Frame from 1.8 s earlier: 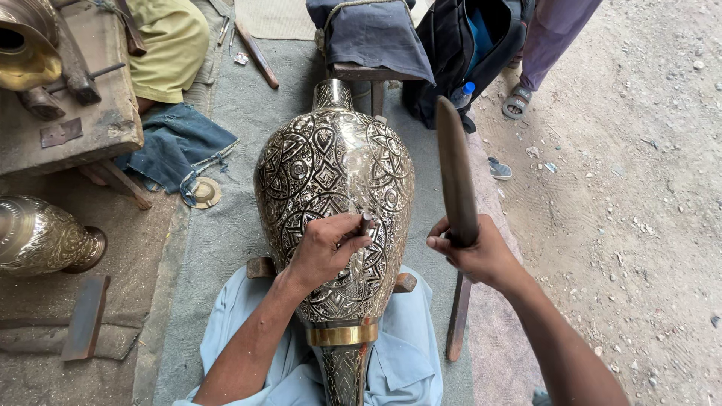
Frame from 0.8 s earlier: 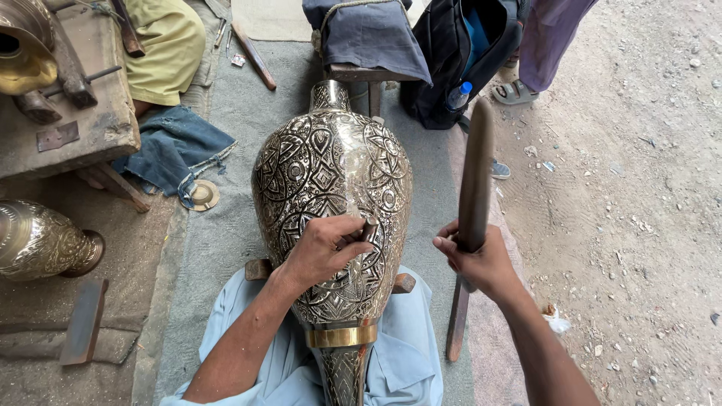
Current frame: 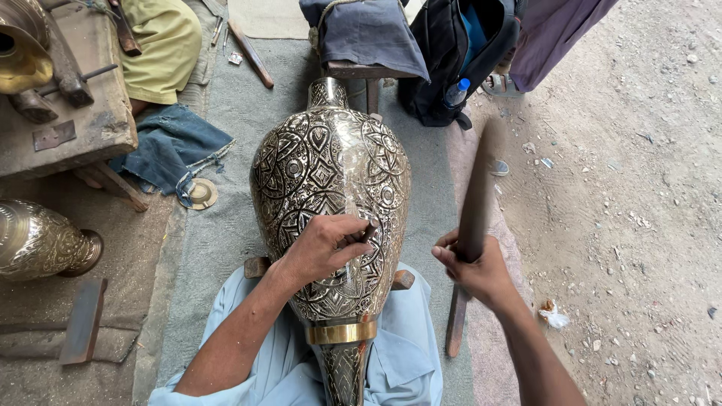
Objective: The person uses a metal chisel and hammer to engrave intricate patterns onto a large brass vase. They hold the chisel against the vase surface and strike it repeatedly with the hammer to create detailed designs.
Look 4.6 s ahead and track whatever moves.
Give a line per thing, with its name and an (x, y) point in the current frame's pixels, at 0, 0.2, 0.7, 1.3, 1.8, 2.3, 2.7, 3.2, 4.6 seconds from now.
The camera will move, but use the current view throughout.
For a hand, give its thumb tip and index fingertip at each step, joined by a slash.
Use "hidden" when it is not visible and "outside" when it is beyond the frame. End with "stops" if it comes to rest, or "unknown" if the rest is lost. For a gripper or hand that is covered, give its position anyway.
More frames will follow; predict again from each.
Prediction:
flat wooden mallet stick: (478, 194) (469, 202) (426, 232) (428, 241) (500, 245) (428, 260) (426, 265) (486, 276) (452, 276)
small metal chisel: (368, 231) (372, 233) (374, 237) (377, 241) (377, 246) (381, 249) (382, 254) (376, 259) (346, 239)
left hand: (371, 249)/(368, 238) (371, 251)/(375, 238) (372, 255)/(377, 241) (372, 260)/(377, 245) (369, 263)/(378, 249) (371, 264)/(380, 252) (373, 270)/(386, 255) (367, 275)/(379, 261) (349, 251)/(358, 237)
right hand: (438, 256)/(437, 251) (437, 260)/(435, 254) (448, 279)/(444, 269) (449, 286)/(444, 278) (438, 281)/(439, 277) (440, 297)/(443, 292) (435, 301)/(439, 295) (437, 306)/(438, 298) (437, 308)/(443, 309)

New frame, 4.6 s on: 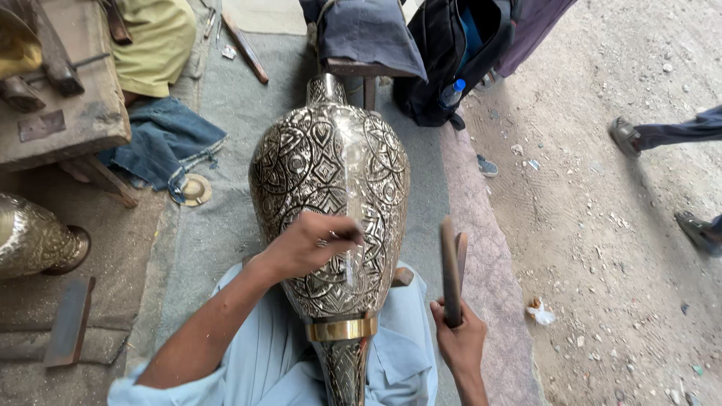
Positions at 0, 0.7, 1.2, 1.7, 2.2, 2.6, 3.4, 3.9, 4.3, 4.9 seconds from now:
flat wooden mallet stick: (450, 274) (405, 195) (349, 206) (366, 205) (334, 205) (365, 195) (330, 182) (306, 188) (373, 198) (384, 193)
small metal chisel: (351, 236) (304, 217) (303, 240) (303, 233) (306, 235) (306, 227) (317, 215) (313, 225) (314, 229) (314, 223)
left hand: (354, 247)/(363, 234) (315, 212)/(307, 214) (318, 218)/(308, 213) (318, 225)/(308, 222) (320, 220)/(313, 217) (325, 216)/(318, 213) (335, 215)/(330, 212) stops
right hand: (435, 306)/(441, 307) (435, 225)/(445, 211) (384, 194)/(391, 191) (384, 198)/(396, 199) (380, 197)/(391, 200) (385, 189)/(394, 196) (400, 186)/(398, 187) (417, 187)/(401, 158) (405, 187)/(403, 192) (413, 185)/(416, 193)

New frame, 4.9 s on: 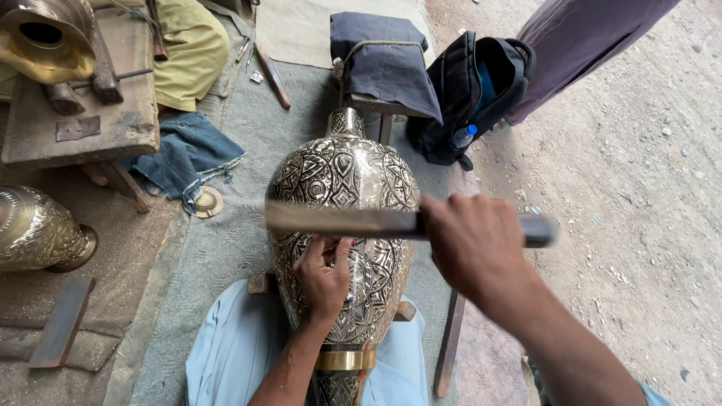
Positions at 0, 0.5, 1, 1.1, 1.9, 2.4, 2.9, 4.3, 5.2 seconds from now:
flat wooden mallet stick: (404, 224) (398, 232) (379, 233) (384, 219) (342, 245) (356, 249) (392, 240) (467, 320) (559, 237)
small metal chisel: (329, 246) (331, 254) (300, 241) (306, 242) (311, 273) (315, 280) (319, 268) (299, 207) (407, 214)
left hand: (347, 240)/(343, 235) (350, 239)/(345, 232) (311, 238)/(309, 237) (314, 242)/(314, 240) (328, 257)/(320, 253) (330, 255)/(323, 253) (334, 255)/(329, 251) (308, 205)/(304, 195) (403, 233)/(406, 221)
right hand: (433, 220)/(435, 227) (431, 229)/(439, 231) (444, 242)/(439, 237) (443, 239)/(437, 228) (396, 234)/(399, 233) (404, 235)/(412, 236) (418, 234)/(418, 234) (439, 323)/(450, 318) (476, 274)/(479, 280)

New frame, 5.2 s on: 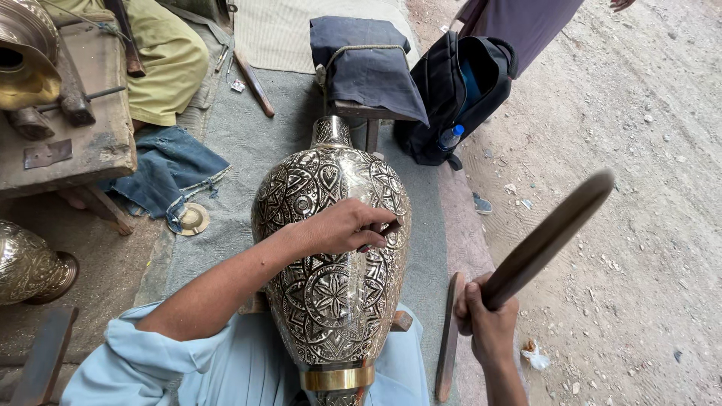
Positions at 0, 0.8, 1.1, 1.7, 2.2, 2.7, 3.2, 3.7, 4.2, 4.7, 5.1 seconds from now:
flat wooden mallet stick: (544, 242) (444, 245) (462, 263) (497, 258) (441, 254) (462, 270) (439, 242) (474, 263) (433, 271) (428, 263) (433, 212)
small metal chisel: (389, 227) (394, 234) (392, 236) (390, 240) (389, 238) (384, 238) (383, 238) (379, 243) (379, 247) (353, 209) (364, 219)
left hand: (386, 247)/(390, 234) (382, 253)/(390, 239) (382, 252)/(395, 237) (378, 256)/(391, 243) (377, 256)/(385, 245) (375, 254)/(389, 242) (369, 255)/(381, 244) (369, 258)/(382, 248) (368, 263)/(379, 253) (362, 222)/(353, 221) (371, 235)/(365, 229)
right hand: (463, 284)/(466, 289) (436, 299)/(441, 293) (429, 297)/(432, 295) (433, 301)/(437, 300) (434, 306)/(436, 306) (424, 298)/(429, 294) (432, 295)/(438, 283) (431, 302)/(432, 296) (435, 313)/(439, 303) (433, 307)/(441, 304) (455, 259)/(458, 258)

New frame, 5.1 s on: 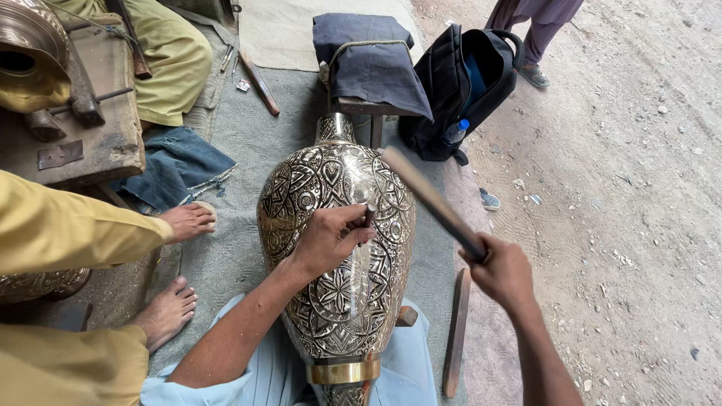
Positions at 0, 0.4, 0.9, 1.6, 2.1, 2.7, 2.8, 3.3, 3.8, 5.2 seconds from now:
flat wooden mallet stick: (438, 208) (427, 174) (416, 208) (439, 193) (424, 191) (420, 207) (435, 206) (427, 196) (407, 225) (398, 183)
small metal chisel: (368, 215) (371, 213) (377, 215) (370, 219) (370, 218) (368, 222) (369, 223) (369, 227) (367, 232) (354, 211)
left hand: (375, 230)/(369, 225) (378, 231)/(371, 223) (379, 232)/(377, 224) (375, 233)/(371, 223) (377, 235)/(369, 228) (376, 239)/(370, 230) (375, 238)/(368, 230) (374, 241)/(367, 235) (373, 247)/(369, 238) (367, 220)/(361, 219)
right hand: (460, 254)/(464, 253) (461, 241)/(465, 239) (461, 249)/(462, 247) (457, 245)/(461, 246) (462, 246)/(465, 243) (471, 247)/(467, 244) (469, 244)/(465, 241) (467, 249)/(466, 247) (460, 253)/(460, 253) (444, 211)/(442, 211)

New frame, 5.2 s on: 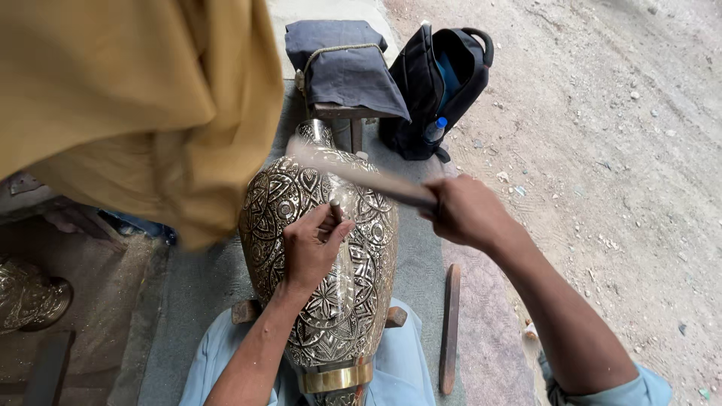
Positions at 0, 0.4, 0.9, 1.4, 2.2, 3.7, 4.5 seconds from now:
flat wooden mallet stick: (378, 182) (385, 161) (397, 193) (407, 160) (393, 169) (401, 207) (404, 212)
small metal chisel: (336, 212) (339, 211) (344, 210) (348, 211) (345, 213) (360, 218) (364, 222)
left hand: (350, 221)/(343, 220) (352, 220)/(349, 217) (355, 223)/(353, 214) (358, 225)/(356, 212) (357, 227)/(357, 215) (363, 234)/(360, 226) (367, 239)/(367, 226)
right hand: (426, 206)/(424, 207) (421, 209)/(421, 209) (431, 217)/(428, 214) (419, 217)/(421, 216) (415, 221)/(415, 221) (429, 243)/(430, 237) (429, 246)/(429, 244)

